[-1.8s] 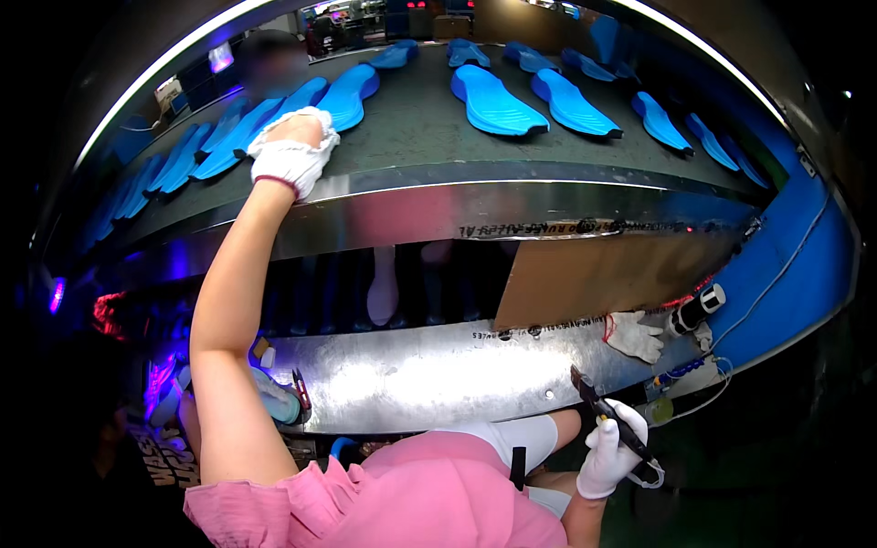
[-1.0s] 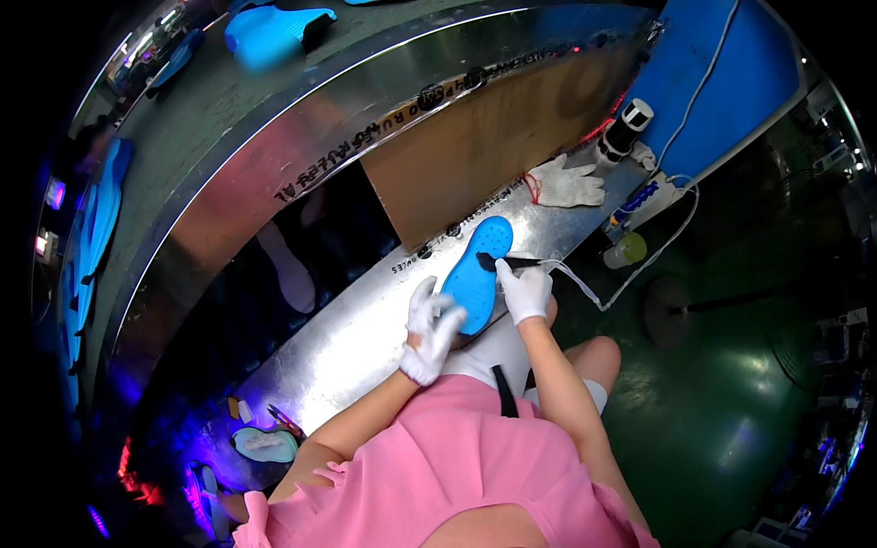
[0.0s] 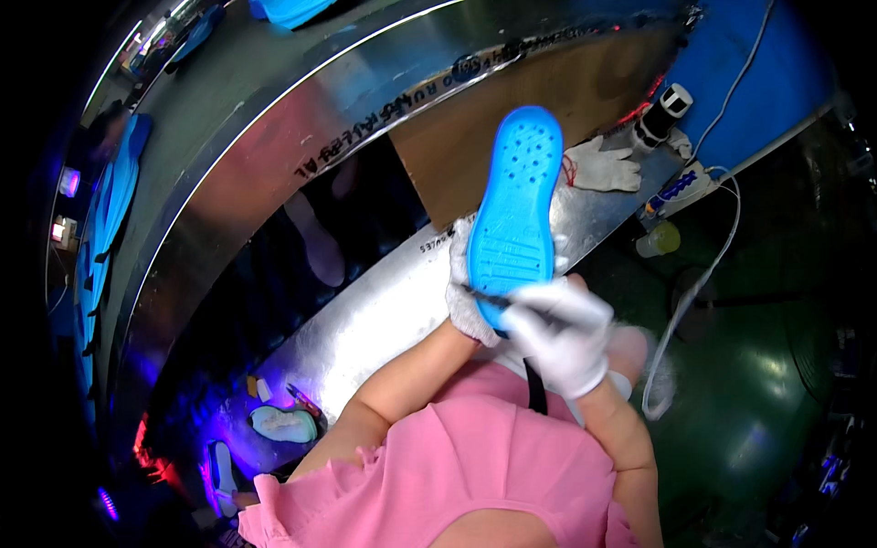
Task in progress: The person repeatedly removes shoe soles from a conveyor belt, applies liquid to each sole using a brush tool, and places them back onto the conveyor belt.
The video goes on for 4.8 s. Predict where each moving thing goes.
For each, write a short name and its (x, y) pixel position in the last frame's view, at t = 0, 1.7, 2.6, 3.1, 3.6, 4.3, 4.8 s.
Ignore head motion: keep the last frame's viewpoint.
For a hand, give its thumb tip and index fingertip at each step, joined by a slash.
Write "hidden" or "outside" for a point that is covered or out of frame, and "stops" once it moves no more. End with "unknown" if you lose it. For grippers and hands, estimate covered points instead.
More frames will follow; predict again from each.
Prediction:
black brush with feed tube: (514, 307) (563, 333) (609, 299) (632, 304) (581, 288) (550, 234) (563, 253)
blue shoe sole: (515, 219) (533, 230) (229, 25) stops
blue shoe sole: (71, 221) (71, 221) (71, 221) (71, 221) (71, 221) (524, 235) (549, 219)
left hand: (453, 214)/(539, 212) (487, 184)/(510, 175) (200, 106)/(307, 31) (344, 12)/outside (246, 243)/(229, 216) (463, 245)/(488, 245) (491, 240)/(542, 243)
right hand: (533, 287)/(541, 274) (565, 326)/(546, 314) (593, 326)/(623, 282) (616, 312)/(631, 287) (571, 288)/(579, 269) (539, 232)/(549, 236) (550, 263)/(558, 253)

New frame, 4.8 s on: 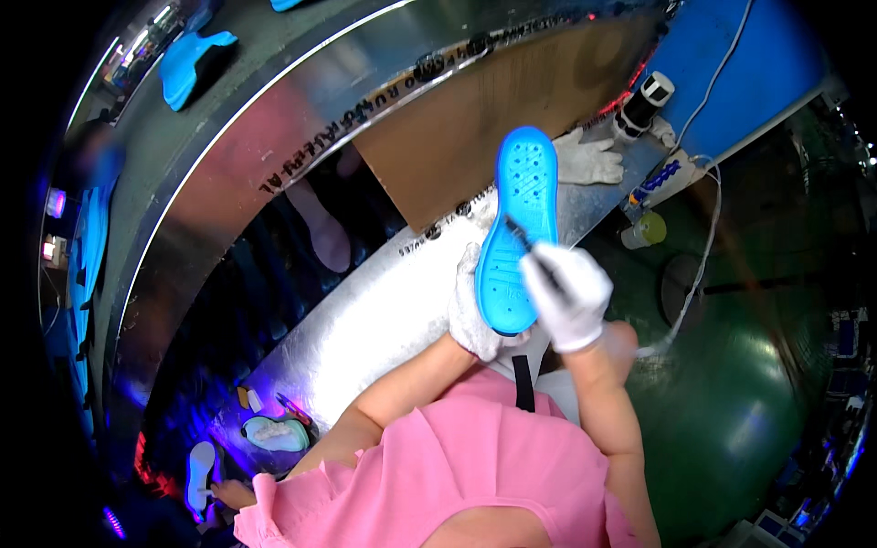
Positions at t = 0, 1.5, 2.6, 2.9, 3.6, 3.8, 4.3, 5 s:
black brush with feed tube: (537, 260) (548, 327) (529, 343) (527, 356) (625, 344) (593, 325) (601, 294) (534, 240)
blue shoe sole: (518, 230) (542, 268) (531, 229) (539, 221) (360, 247) hidden (85, 115) (85, 115)
blue shoe sole: (64, 274) (64, 274) (64, 274) (64, 274) (64, 274) (64, 274) (82, 218) (499, 253)
left hand: (467, 247)/(519, 248) (515, 225)/(533, 216) (481, 172)/(510, 186) (484, 167)/(528, 188) (291, 255)/(399, 216) (75, 136)/(114, 62) (124, 245)/(118, 241) (450, 270)/(481, 263)
right hand: (524, 271)/(532, 262) (533, 337)/(529, 322) (528, 339)/(519, 327) (515, 339)/(507, 330) (603, 360)/(623, 328) (584, 342)/(602, 307) (594, 306)/(600, 278) (523, 242)/(528, 245)

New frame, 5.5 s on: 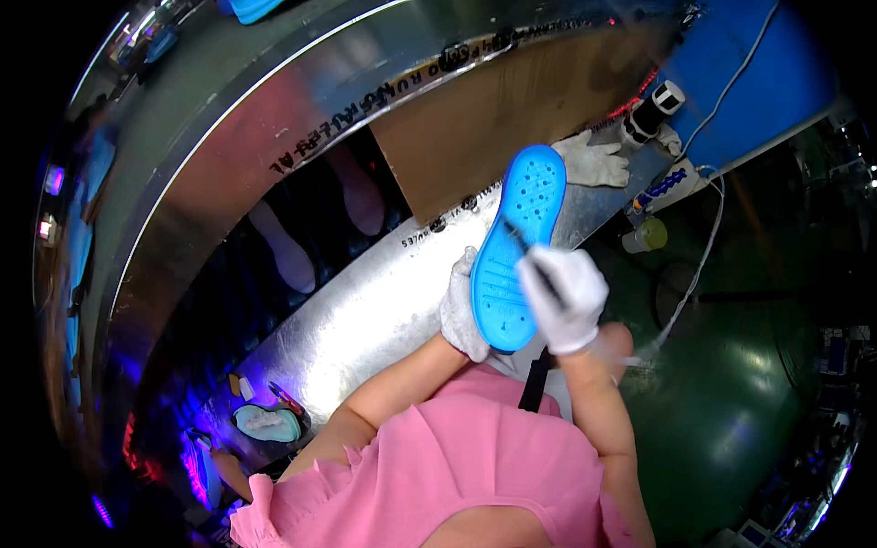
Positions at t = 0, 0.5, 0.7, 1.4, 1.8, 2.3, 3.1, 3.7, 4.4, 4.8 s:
black brush with feed tube: (536, 266) (557, 280) (504, 314) (530, 333) (559, 349) (579, 324) (581, 316) (599, 246) (548, 243) (531, 257)
blue shoe sole: (518, 248) (502, 222) (502, 208) (551, 263) (536, 245) (524, 217) (172, 76) stops
blue shoe sole: hidden hidden hidden hidden hidden hidden (47, 280) (75, 156) (502, 244) (503, 238)
left hand: (462, 248)/(512, 244) (447, 227)/(522, 225) (431, 211)/(526, 211) (514, 208)/(527, 215) (490, 232)/(520, 198) (458, 169)/(504, 174) (102, 194)/(146, 130) (69, 164)/(71, 160) (485, 310)/(492, 290) (468, 239)/(516, 247)
right hand: (523, 274)/(528, 265) (520, 298)/(527, 284) (508, 310)/(516, 294) (522, 334)/(512, 324) (543, 332)/(538, 319) (565, 325)/(549, 313) (558, 324)/(581, 300) (603, 250)/(601, 233) (547, 239)/(550, 242) (519, 259)/(528, 256)

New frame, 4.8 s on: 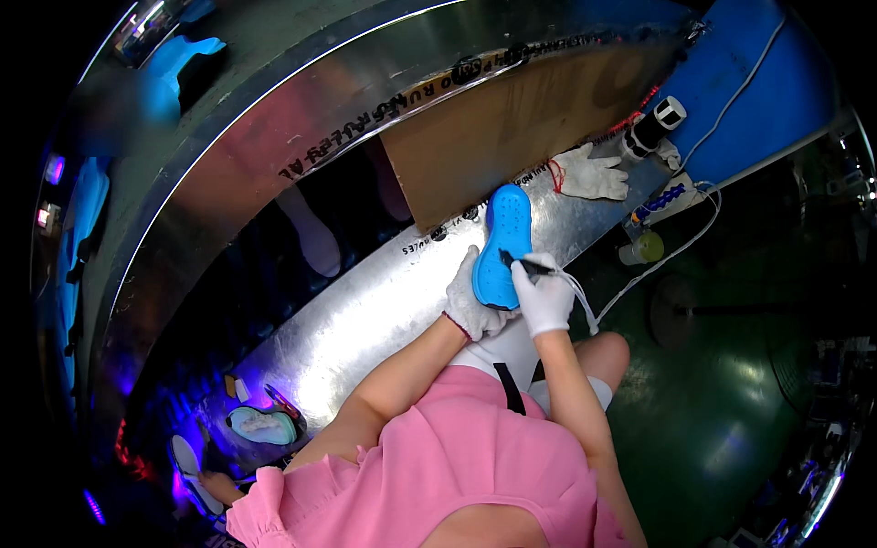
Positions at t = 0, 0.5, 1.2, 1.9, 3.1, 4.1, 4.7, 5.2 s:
black brush with feed tube: (530, 267) (570, 279) (504, 336) (525, 329) (546, 344) (603, 315) (609, 293) (521, 261)
blue shoe sole: (503, 248) (514, 241) (515, 207) (549, 258) (551, 220) (129, 54) stops
blue shoe sole: hidden hidden hidden hidden hidden (96, 168) (453, 244) (494, 256)
left hand: (468, 247)/(515, 257) (475, 240)/(527, 240) (446, 190)/(535, 197) (495, 227)/(517, 206) (499, 147)/(551, 192) (109, 191)/(100, 179) (461, 365)/(470, 350) (451, 257)/(496, 260)
right hand: (518, 269)/(527, 266) (529, 294)/(539, 277) (503, 324)/(513, 309) (525, 336)/(522, 321) (543, 337)/(542, 324) (597, 318)/(603, 294) (611, 291)/(612, 281) (509, 264)/(517, 264)

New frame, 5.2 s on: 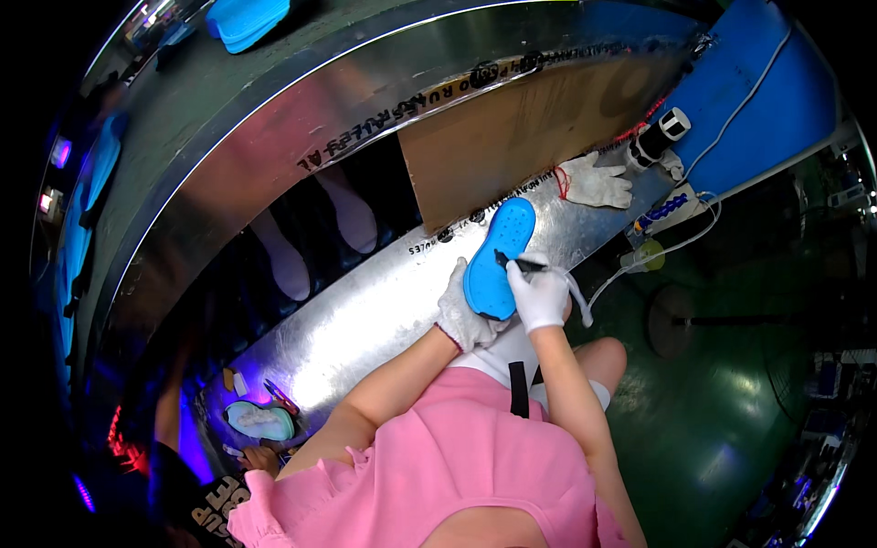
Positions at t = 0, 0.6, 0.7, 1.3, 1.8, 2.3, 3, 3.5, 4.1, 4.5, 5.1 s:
black brush with feed tube: (525, 264) (543, 283) (491, 334) (517, 326) (518, 356) (563, 353) (581, 346) (601, 319) (571, 313) (597, 299) (560, 259)
blue shoe sole: (499, 259) (520, 241) (516, 226) (537, 226) (554, 266) (544, 245) (459, 215) (176, 77) stops
blue shoe sole: hidden hidden hidden hidden hidden hidden (78, 221) (78, 221) (70, 200) hidden (511, 255)
left hand: (456, 259)/(500, 263) (463, 241)/(531, 243) (459, 230)/(537, 235) (472, 185)/(544, 209) (507, 231)/(534, 210) (504, 200)/(538, 192) (330, 211)/(417, 175) (511, 70)/(512, 42) (112, 190)/(111, 185) unknown
right hand: (514, 267)/(521, 268) (518, 305)/(519, 293) (513, 315)/(519, 298) (510, 334)/(518, 316) (521, 339)/(515, 324) (551, 327)/(539, 314) (549, 351)/(571, 333) (581, 325)/(598, 304) (553, 320)/(568, 301) (591, 309)/(595, 285) (557, 256)/(559, 256)

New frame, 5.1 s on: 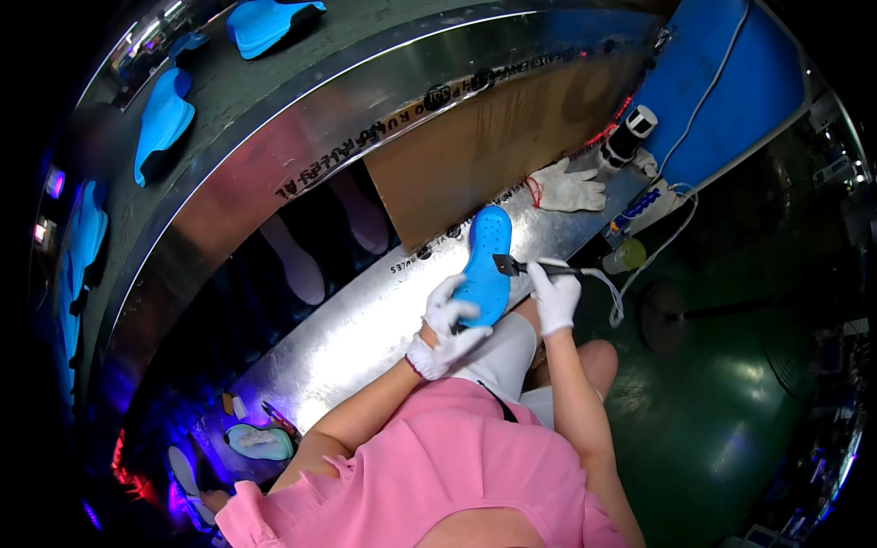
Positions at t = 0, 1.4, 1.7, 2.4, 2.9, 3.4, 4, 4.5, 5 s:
black brush with feed tube: (534, 269) (518, 304) (504, 334) (539, 331) (549, 288) (594, 348) (577, 314) (559, 291) (493, 318)
blue shoe sole: (484, 269) (502, 230) (531, 275) (496, 265) (508, 226) (160, 200) (69, 149) hidden hidden
blue shoe sole: hidden hidden hidden hidden hidden hidden (60, 259) (480, 282) (477, 268)
left hand: (483, 330)/(479, 320) (435, 214)/(518, 222) (481, 233)/(523, 245) (478, 242)/(501, 214) (445, 202)/(522, 216) (119, 188)/(223, 103) (94, 285)/(81, 266) (476, 349)/(467, 341) (442, 267)/(488, 272)
right hand: (531, 266)/(534, 265) (508, 314)/(512, 299) (500, 340)/(495, 326) (531, 336)/(524, 321) (529, 286)/(538, 270) (586, 365)/(604, 327) (567, 325)/(575, 300) (552, 288)/(557, 283) (482, 313)/(486, 306)

